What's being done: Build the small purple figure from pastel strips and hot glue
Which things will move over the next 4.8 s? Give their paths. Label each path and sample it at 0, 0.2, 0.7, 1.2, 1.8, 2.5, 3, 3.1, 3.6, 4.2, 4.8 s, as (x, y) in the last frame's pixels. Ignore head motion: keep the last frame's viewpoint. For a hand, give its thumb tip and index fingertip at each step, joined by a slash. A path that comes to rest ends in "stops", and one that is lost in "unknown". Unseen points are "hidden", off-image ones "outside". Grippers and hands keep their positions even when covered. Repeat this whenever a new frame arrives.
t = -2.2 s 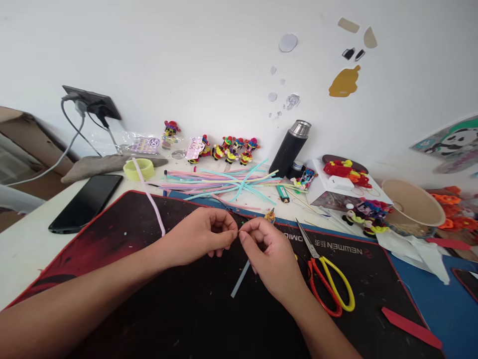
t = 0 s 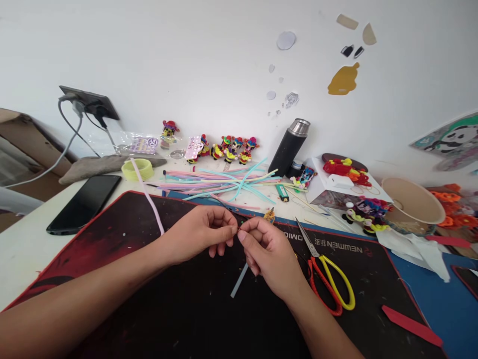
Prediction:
small thin dark pipe-cleaner piece: (238, 231) (238, 231) (239, 232) (239, 233) (237, 232) (235, 236) (231, 243) (229, 245) (225, 249) (239, 236) (239, 233)
left hand: (243, 234)/(236, 235) (242, 234)/(235, 236) (243, 235)/(236, 236) (238, 234)/(234, 238) (240, 234)/(234, 235) (234, 240)/(231, 241) (225, 244)/(225, 250) (221, 246)/(222, 252) (218, 250)/(216, 256) (244, 242)/(238, 239) (245, 233)/(238, 235)
right hand: (237, 230)/(241, 237) (238, 230)/(241, 236) (237, 233)/(242, 238) (237, 235)/(241, 239) (237, 231)/(240, 236) (237, 237)/(237, 242) (233, 245)/(233, 250) (232, 247)/(232, 253) (230, 252)/(229, 258) (238, 233)/(244, 241) (238, 230)/(244, 238)

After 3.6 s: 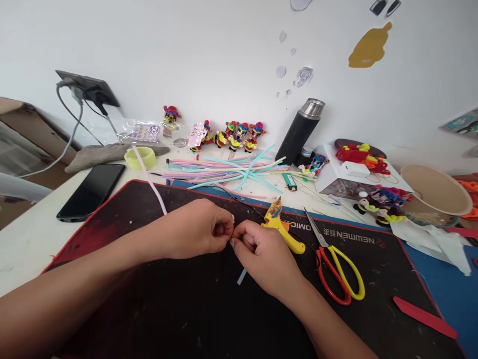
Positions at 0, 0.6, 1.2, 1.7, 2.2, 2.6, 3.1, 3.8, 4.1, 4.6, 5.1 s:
small thin dark pipe-cleaner piece: (231, 238) (246, 226) (245, 223) (241, 222) (247, 221) (245, 220) (243, 219) (244, 220) stops
left hand: (224, 239)/(222, 245) (251, 231)/(244, 228) (251, 223)/(244, 224) (243, 227)/(237, 228) (252, 226)/(243, 226) (249, 220)/(242, 224) (245, 221)/(239, 223) (255, 221)/(242, 227) (257, 220)/(246, 224) stops
right hand: (235, 241)/(235, 247) (244, 222)/(251, 230) (245, 219)/(251, 227) (240, 222)/(242, 229) (246, 215)/(251, 227) (244, 217)/(248, 228) (244, 217)/(244, 226) (244, 217)/(246, 228) stops

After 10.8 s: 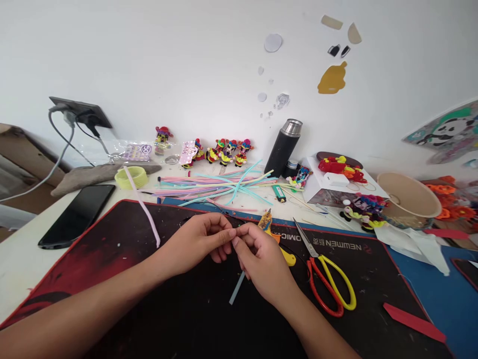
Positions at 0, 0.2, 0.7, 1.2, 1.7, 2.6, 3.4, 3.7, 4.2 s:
right hand: (232, 236)/(229, 242) (233, 237)/(228, 241) (232, 242)/(229, 245) (234, 234)/(233, 241) (234, 232)/(238, 239) stops

